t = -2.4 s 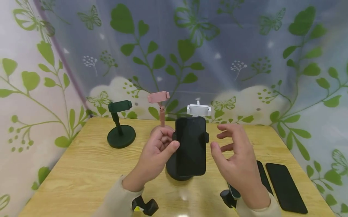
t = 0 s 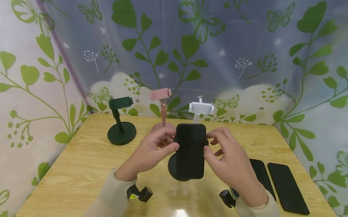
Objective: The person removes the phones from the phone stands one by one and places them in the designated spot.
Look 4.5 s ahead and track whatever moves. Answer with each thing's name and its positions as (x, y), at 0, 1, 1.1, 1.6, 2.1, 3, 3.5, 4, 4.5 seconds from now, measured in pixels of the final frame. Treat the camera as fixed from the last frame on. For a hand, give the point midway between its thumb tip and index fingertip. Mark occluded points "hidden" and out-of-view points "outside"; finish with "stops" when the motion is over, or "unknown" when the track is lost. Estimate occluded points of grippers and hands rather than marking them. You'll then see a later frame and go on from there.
black smartphone: (190, 151) (192, 151) (191, 151) (193, 151) (193, 156) stops
right hand: (203, 140) (202, 137) (202, 135) (193, 122) (181, 132) (181, 135) (185, 135) stops

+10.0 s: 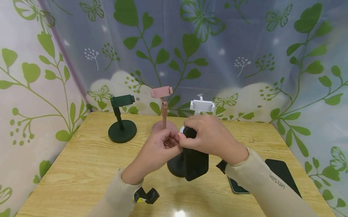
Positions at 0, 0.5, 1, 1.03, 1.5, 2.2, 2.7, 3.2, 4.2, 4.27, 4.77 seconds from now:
black smartphone: (196, 154) (196, 154) (196, 154) (196, 154) (196, 155) (221, 159) (240, 156) (253, 144) (245, 141) (245, 141) (246, 145)
black phone stand: (177, 159) (177, 159) (178, 159) (178, 159) (179, 157) (184, 153) stops
left hand: (182, 142) (181, 142) (183, 139) (183, 139) (183, 138) (183, 138) (181, 135) (179, 134) (179, 137) stops
right hand: (187, 134) (188, 134) (187, 135) (187, 135) (191, 134) (215, 138) (236, 137) (251, 127) (249, 127) (249, 126) (254, 135)

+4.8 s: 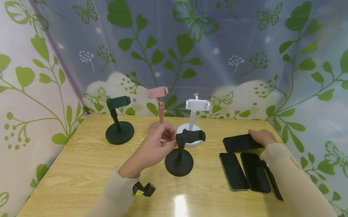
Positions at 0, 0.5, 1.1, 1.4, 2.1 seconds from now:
black phone stand: (180, 152) (181, 152) (183, 151) (195, 147) (221, 119)
left hand: (176, 137) (181, 142) (186, 141) (200, 135) (222, 112)
right hand: (251, 132) (253, 135) (247, 136) (249, 134) (262, 132)

